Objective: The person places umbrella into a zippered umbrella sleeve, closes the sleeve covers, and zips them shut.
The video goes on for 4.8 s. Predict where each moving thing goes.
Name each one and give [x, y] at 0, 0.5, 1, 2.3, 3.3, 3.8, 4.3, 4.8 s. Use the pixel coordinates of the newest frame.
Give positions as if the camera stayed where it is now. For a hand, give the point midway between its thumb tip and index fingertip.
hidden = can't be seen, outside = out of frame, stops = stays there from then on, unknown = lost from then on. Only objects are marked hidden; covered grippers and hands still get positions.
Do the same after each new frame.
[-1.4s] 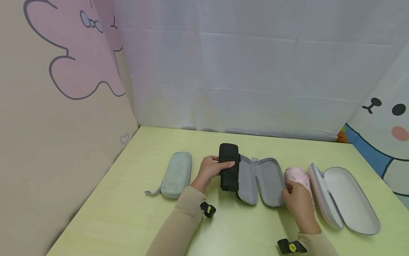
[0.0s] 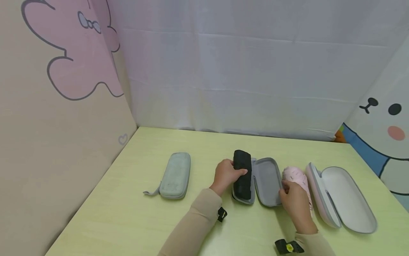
black folded umbrella: [242, 175] [241, 179] [240, 181] [234, 183] hidden hidden hidden hidden
black zippered case with gray lining: [258, 182] [256, 181] [256, 181] [243, 179] [244, 183] [241, 176] [240, 172] [239, 173]
left hand: [240, 169] [238, 173] [235, 173] [230, 169] [236, 176] [236, 172] [236, 167] [235, 167]
right hand: [282, 185] [282, 186] [282, 185] [249, 175] [269, 169] [264, 173] [253, 167] [254, 168]

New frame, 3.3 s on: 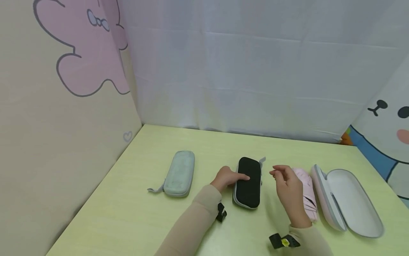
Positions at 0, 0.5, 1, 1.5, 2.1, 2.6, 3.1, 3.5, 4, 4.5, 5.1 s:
black zippered case with gray lining: [248, 183] [245, 176] [244, 172] [244, 173] [242, 171] [240, 170] [238, 168] [236, 165] [234, 163] [231, 160] [228, 157]
left hand: [240, 176] [240, 171] [240, 166] [239, 167] [238, 165] [236, 165] [234, 164] [232, 162] [229, 159] [225, 156] [221, 154]
right hand: [274, 169] [269, 173] [257, 167] [258, 168] [258, 169] [256, 172] [256, 174] [255, 175] [254, 177] [253, 178] [248, 180]

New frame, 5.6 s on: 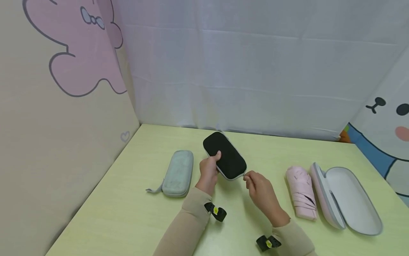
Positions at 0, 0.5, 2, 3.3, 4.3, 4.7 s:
right hand: [245, 179] [246, 177] [245, 175] [241, 171] stops

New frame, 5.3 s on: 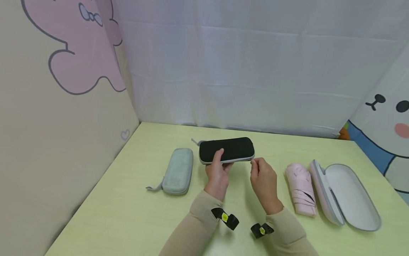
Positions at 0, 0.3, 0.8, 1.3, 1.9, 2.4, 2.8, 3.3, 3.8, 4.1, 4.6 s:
black zippered case with gray lining: [227, 150] [228, 150] [232, 150] [239, 151] [240, 151] [241, 149] [241, 148] [240, 146] [241, 146] [240, 146] [231, 147]
left hand: [218, 149] [218, 149] [221, 149] [219, 154] [222, 153] [223, 153] [224, 153] [225, 152] [226, 153] [226, 152] [226, 156]
right hand: [252, 162] [247, 165] [247, 165] [258, 162] [258, 163] [257, 160] [258, 158] [246, 161] [239, 166] [235, 168] [240, 166]

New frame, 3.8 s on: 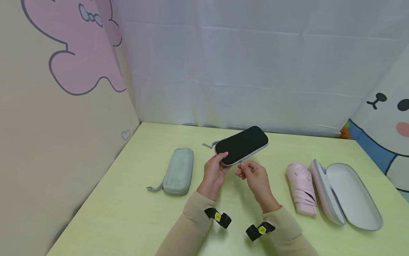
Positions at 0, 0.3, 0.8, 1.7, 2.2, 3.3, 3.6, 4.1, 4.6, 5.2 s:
black zippered case with gray lining: [242, 146] [240, 146] [231, 147] [228, 152] [226, 151] [222, 148] [219, 148] [218, 149] [223, 148] [228, 168]
left hand: [226, 152] [226, 152] [226, 156] [226, 159] [225, 156] [225, 152] [223, 150] [222, 151] [224, 153] [224, 172]
right hand: [239, 166] [235, 168] [240, 166] [248, 165] [246, 170] [238, 172] [233, 173] [228, 173] [226, 177] [240, 178]

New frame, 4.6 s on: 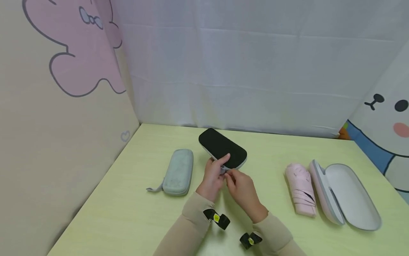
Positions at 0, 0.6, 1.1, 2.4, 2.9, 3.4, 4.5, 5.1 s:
black zippered case with gray lining: [222, 149] [228, 169] [225, 175] stops
pink folded umbrella: [300, 189] [300, 189] [300, 189] [300, 189] [302, 188] [303, 188] [318, 179] [315, 187]
left hand: [224, 154] [224, 173] [219, 182] [295, 185] [299, 189] [299, 188] [314, 179] [313, 186]
right hand: [225, 177] [239, 179] [236, 185] [368, 188] unknown

